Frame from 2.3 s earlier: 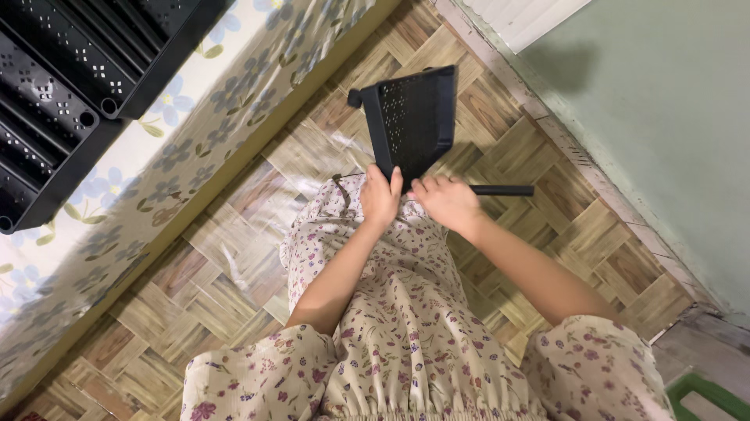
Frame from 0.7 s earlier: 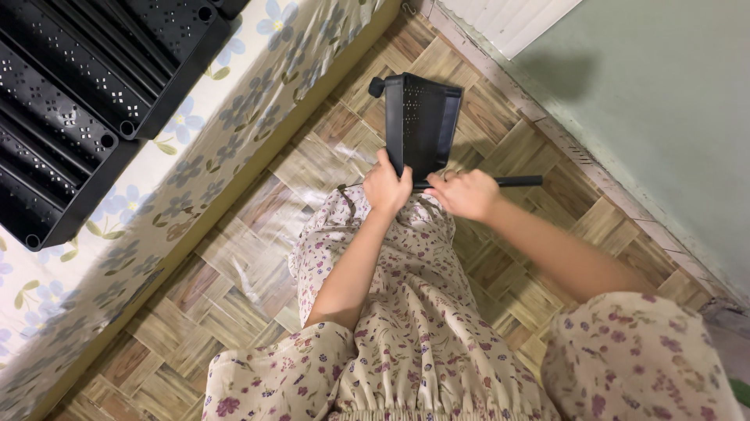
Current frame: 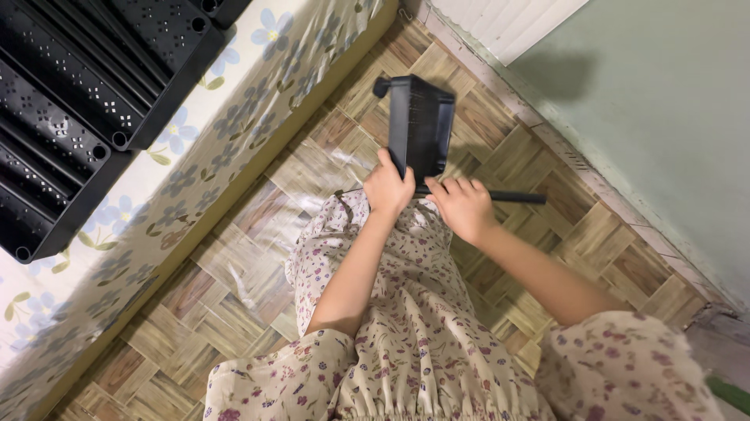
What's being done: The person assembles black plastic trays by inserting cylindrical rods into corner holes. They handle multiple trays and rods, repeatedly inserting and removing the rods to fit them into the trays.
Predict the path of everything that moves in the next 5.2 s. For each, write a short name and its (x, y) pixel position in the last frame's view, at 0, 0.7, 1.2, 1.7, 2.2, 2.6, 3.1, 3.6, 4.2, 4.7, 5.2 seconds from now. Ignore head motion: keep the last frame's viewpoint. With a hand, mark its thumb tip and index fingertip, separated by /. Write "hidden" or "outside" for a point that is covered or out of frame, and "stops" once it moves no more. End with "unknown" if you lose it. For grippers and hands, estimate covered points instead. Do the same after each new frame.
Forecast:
black perforated plastic tray with caster wheels: (418, 129) (418, 128) (427, 121) (416, 129) (427, 131) (431, 134) (409, 174) stops
black plastic rod: (483, 194) (479, 176) (450, 207) (467, 198) (464, 193) (463, 183) (411, 168) (111, 197) outside outside outside
left hand: (409, 165)/(386, 154) (408, 155)/(385, 152) (402, 152)/(382, 144) (372, 151)/(354, 142) (364, 158)/(355, 133) (375, 150)/(358, 133) (400, 209)/(392, 183) (178, 242)/(132, 201) (56, 240)/(20, 213) (64, 248)/(11, 218) (259, 264)/(247, 244)
right hand: (429, 197)/(432, 180) (429, 185)/(430, 181) (425, 187)/(417, 202) (451, 175)/(442, 183) (451, 171)/(443, 174) (448, 178)/(446, 168) (409, 167)/(410, 152) (194, 218)/(181, 177) (56, 228)/(51, 203) (45, 248)/(36, 213) (304, 222)/(299, 204)

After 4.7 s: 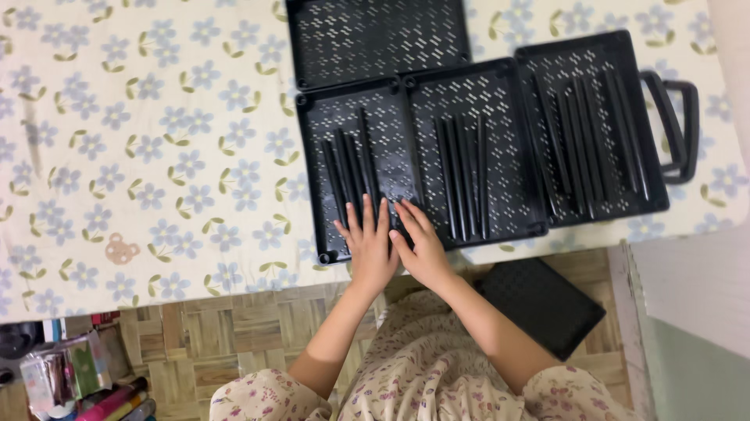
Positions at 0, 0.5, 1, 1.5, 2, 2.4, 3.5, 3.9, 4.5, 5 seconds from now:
black perforated plastic tray with caster wheels: (541, 304) (541, 304) (563, 299) (542, 304) (540, 336) (520, 325) (504, 178) (479, 50) outside hidden
left hand: (393, 235)/(383, 201) (486, 315)/(506, 303) (509, 301)/(509, 270) (492, 304)/(490, 282) (479, 360)/(477, 333) (444, 381)/(435, 345) (420, 259)/(397, 219) (410, 102)/(392, 71) outside outside
right hand: (395, 233)/(399, 206) (539, 307)/(547, 294) (583, 343)/(611, 335) (578, 358)/(587, 354) (587, 409)/(602, 397) (589, 397)/(603, 377) (594, 238)/(615, 199) (544, 99)/(565, 71) outside outside

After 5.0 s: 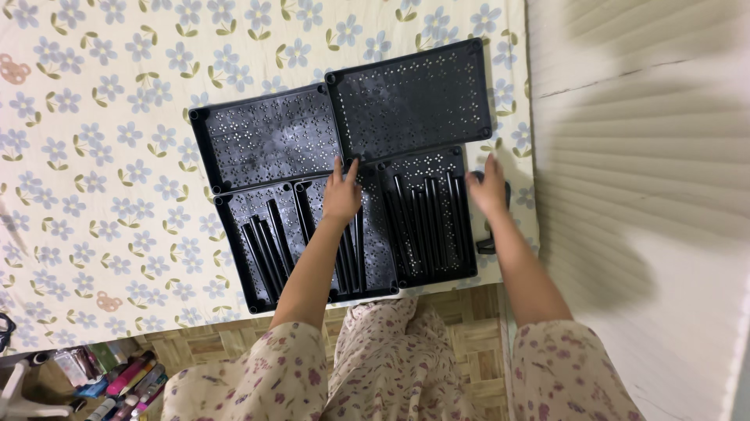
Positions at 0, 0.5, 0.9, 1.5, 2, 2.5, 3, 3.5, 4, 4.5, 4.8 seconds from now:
black perforated plastic tray with caster wheels: (409, 101) (409, 101) (409, 101) (409, 101) (409, 101) (383, 37) (374, 42) (299, 172) (271, 321) outside outside
left hand: (357, 189)/(354, 161) (269, 373)/(252, 332) outside (186, 297)/(137, 269) (275, 108)/(246, 79) (316, 74)/(296, 53) (298, 70)/(285, 51) (191, 235)/(180, 205) outside outside outside
right hand: (466, 172)/(492, 150) (510, 353)/(527, 301) outside/(549, 381) (485, 236)/(490, 198) (419, 139)/(432, 111) (442, 96)/(468, 86) (435, 107)/(449, 94) (385, 223)/(397, 207) (426, 380)/(444, 347) outside outside

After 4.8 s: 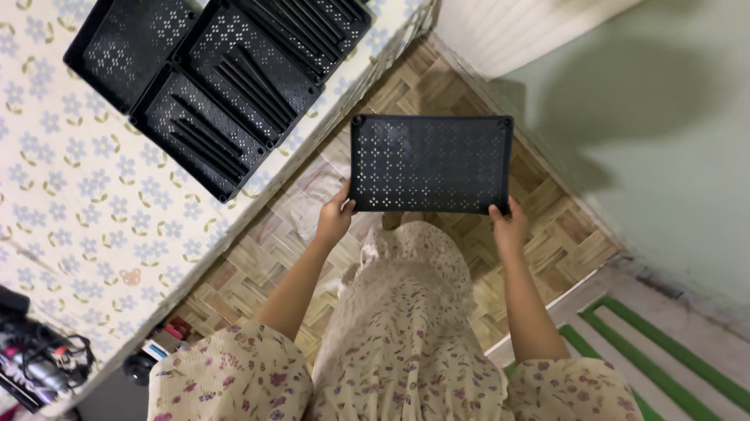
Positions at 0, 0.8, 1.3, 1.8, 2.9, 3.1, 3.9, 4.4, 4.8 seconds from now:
black perforated plastic tray with caster wheels: (431, 164) (434, 128) (436, 128) (436, 130) (434, 174) stops
bunch of black plastic rods: (206, 149) (206, 149) (206, 149) (206, 149) (206, 149) (206, 149) (206, 149) (216, 190) (180, 194)
left hand: (353, 201)/(350, 179) (384, 150)/(389, 144) (388, 146)/(392, 144) (388, 149)/(394, 139) (298, 221)/(286, 211) (265, 233)/(247, 226) (235, 201)/(215, 193) (240, 199)/(219, 190) (221, 201)/(212, 187)
right hand: (491, 206)/(503, 194) (469, 168)/(477, 161) (468, 162)/(476, 157) (466, 161)/(474, 157) (390, 179)/(389, 168) (325, 187)/(319, 175) (243, 187)/(228, 169) (242, 192)/(241, 175) (218, 200)/(217, 191)

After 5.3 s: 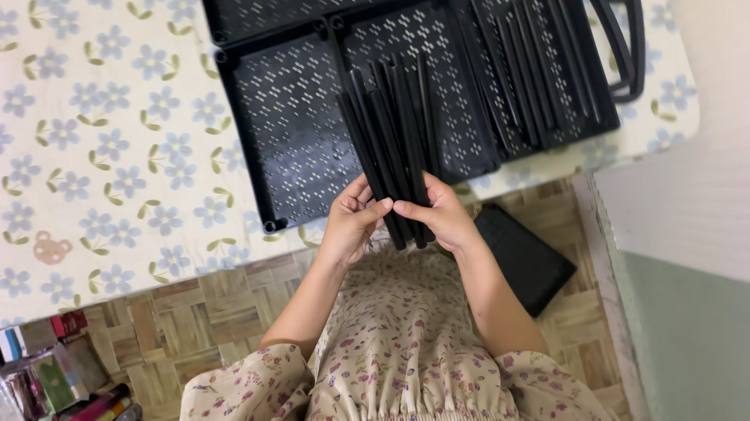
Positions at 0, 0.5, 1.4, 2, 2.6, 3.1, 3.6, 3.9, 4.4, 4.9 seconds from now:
black perforated plastic tray with caster wheels: (524, 260) (524, 260) (524, 260) (585, 248) (588, 244) (598, 240) (595, 243) (606, 244) stops
bunch of black plastic rods: (382, 158) (639, 317) (698, 298) (629, 245) (749, 227) stops
black plastic rod: hidden hidden hidden hidden (710, 220) (691, 194) (686, 192) (716, 192) (695, 192) (681, 193)
left hand: (387, 202)/(383, 169) (486, 255)/(487, 226) (547, 290)/(543, 275) (509, 234)/(507, 219) (512, 236)/(507, 227) (521, 235)/(519, 217) (516, 237)/(522, 212) (525, 237)/(532, 209) (526, 232)/(541, 206) (534, 228)/(537, 209)
right hand: (398, 206)/(395, 180) (490, 264)/(490, 240) (545, 306)/(549, 276) (567, 284)/(568, 263) (617, 229)/(609, 235) (581, 191)/(591, 188) (581, 196)/(587, 192) (606, 181)/(609, 192) (597, 186)/(594, 198) (583, 190)/(593, 186)

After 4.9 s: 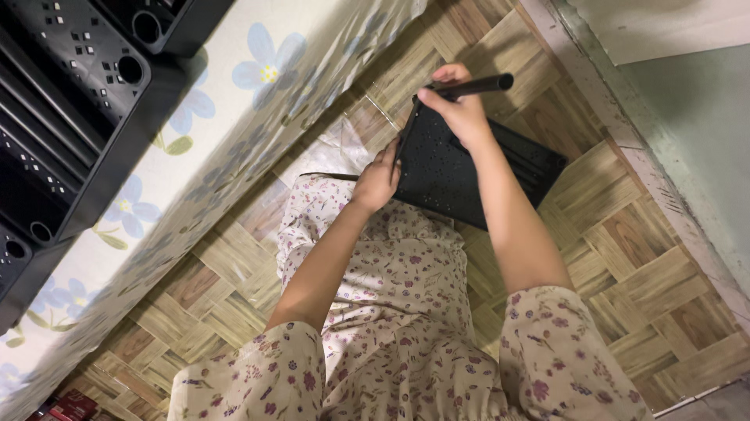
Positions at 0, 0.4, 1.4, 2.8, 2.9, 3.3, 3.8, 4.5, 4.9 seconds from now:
black perforated plastic tray with caster wheels: (473, 166) (466, 162) (452, 168) (444, 163) (443, 160) (447, 162) (447, 163) (451, 162) (444, 168)
black plastic rod: (466, 88) (439, 118) stops
black plastic rod: hidden hidden (443, 209) (401, 258) (408, 247) (411, 242) (410, 234) (407, 241) (407, 241)
left hand: (398, 164)/(395, 136) (393, 162)/(387, 143) (384, 178)/(382, 156) (380, 175)/(377, 151) (379, 174)/(377, 152) (378, 176)/(368, 149) (373, 174)/(371, 152) (361, 166)/(365, 148) (348, 182)/(352, 160)
right hand: (423, 94)/(438, 80) (472, 177)/(482, 161) (443, 190)/(451, 179) (401, 217)/(394, 194) (405, 209)/(399, 193) (404, 210)/(401, 196) (385, 203)/(394, 206) (430, 232)/(431, 221) (415, 222)/(422, 201)

